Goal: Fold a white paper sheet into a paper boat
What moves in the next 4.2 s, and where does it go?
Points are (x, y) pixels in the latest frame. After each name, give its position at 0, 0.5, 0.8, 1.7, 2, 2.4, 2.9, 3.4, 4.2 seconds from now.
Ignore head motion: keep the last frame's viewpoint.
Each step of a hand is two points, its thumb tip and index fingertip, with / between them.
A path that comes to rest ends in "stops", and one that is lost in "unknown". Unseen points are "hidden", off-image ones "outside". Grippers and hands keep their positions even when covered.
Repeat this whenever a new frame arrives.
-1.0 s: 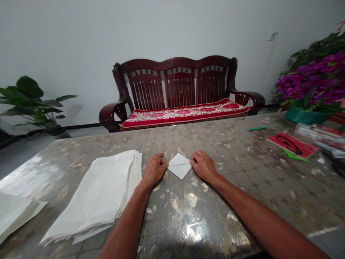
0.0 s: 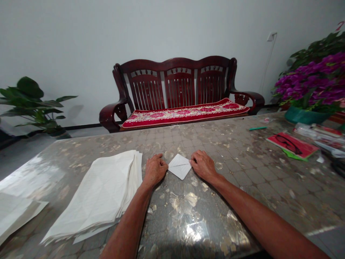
left hand: (164, 166)/(165, 169) (165, 167)/(165, 166) (165, 167)/(166, 165) (182, 174)/(183, 163) stops
right hand: (192, 160)/(192, 162) (192, 160)/(192, 162) (193, 161)/(192, 162) (192, 161)/(187, 162) (197, 166)/(189, 163) (194, 157)/(191, 156) (180, 153)/(185, 150) (191, 158)/(189, 153) (187, 165)/(180, 162)

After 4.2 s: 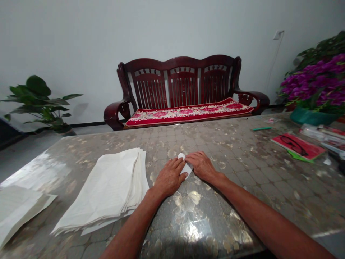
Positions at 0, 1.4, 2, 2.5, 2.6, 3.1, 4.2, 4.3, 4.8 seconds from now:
folded white paper: (185, 166) (182, 165) (183, 165) (184, 165) (184, 165) (190, 175) (188, 172) (188, 169) (178, 160)
left hand: (186, 174)/(186, 162) (178, 167)/(179, 166) (177, 166)/(179, 162) (174, 166)/(173, 167) (175, 166)/(174, 168) (181, 169)/(179, 156) (181, 168)/(180, 166) (180, 165)/(179, 165) (175, 156)/(171, 150)
right hand: (190, 164)/(183, 160) (187, 166)/(184, 159) (189, 163)/(185, 160) (190, 160)/(185, 157) (190, 160)/(185, 156) (190, 164)/(186, 155) (191, 163)/(192, 161) (190, 161)/(190, 159) (176, 170)/(178, 155)

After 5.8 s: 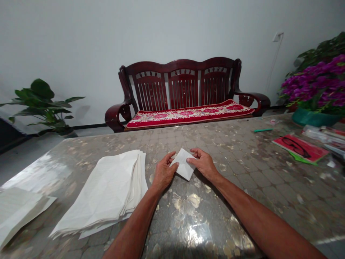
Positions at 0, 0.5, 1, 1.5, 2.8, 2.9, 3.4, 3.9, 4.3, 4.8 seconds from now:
left hand: (178, 163)/(175, 153) (176, 177)/(186, 167) (181, 176)/(185, 169) (182, 175)/(185, 170) (176, 166)/(176, 170) stops
right hand: (187, 160)/(189, 152) (190, 160)/(188, 154) (192, 159)/(189, 158) (194, 180)/(186, 166) (196, 162)/(195, 166) (196, 162)/(196, 166) (195, 161)/(197, 165) stops

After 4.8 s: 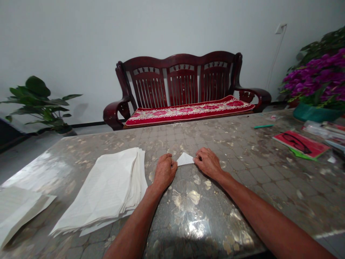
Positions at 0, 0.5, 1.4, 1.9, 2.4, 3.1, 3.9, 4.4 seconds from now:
left hand: (174, 163)/(174, 167) (174, 164)/(173, 168) (174, 164)/(173, 168) (173, 164)/(174, 168) (173, 164)/(175, 166) (174, 162)/(175, 162) stops

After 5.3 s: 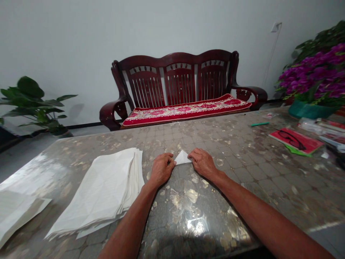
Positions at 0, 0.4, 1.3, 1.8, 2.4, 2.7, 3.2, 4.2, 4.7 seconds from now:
left hand: (173, 162)/(173, 166) (174, 161)/(173, 165) (173, 161)/(174, 163) (174, 161)/(173, 165) (172, 162)/(172, 163) (170, 163)/(172, 163) (173, 166)/(179, 163) (185, 171)/(185, 162) (185, 173)/(184, 162)
right hand: (193, 158)/(188, 158) (193, 158)/(188, 158) (183, 161)/(187, 162) (182, 161)/(186, 159) (190, 159)/(188, 159) (194, 160)/(189, 159) (197, 160)/(190, 161) (182, 150)/(189, 150) (185, 149)/(188, 148)

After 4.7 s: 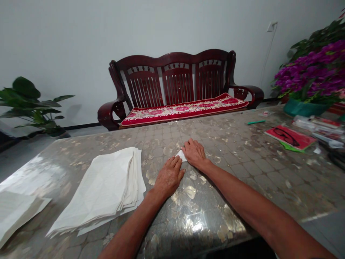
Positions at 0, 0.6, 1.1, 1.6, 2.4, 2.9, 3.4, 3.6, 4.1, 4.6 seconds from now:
left hand: (184, 170)/(183, 160) (184, 172)/(183, 161) (180, 175)/(176, 162) (179, 174)/(175, 162) (178, 174)/(176, 162) (177, 170)/(174, 160) (176, 164)/(178, 159) (174, 165)/(178, 157) (175, 166)/(179, 157) (179, 164)/(179, 154)
right hand: (183, 147)/(186, 147) (181, 151)/(187, 148) (182, 152)/(187, 147) (180, 154)/(184, 146) (190, 158)/(186, 150) (188, 157)/(185, 150) (190, 158)/(184, 151) (188, 158)/(184, 155) (185, 158)/(183, 156) (185, 153)/(182, 151)

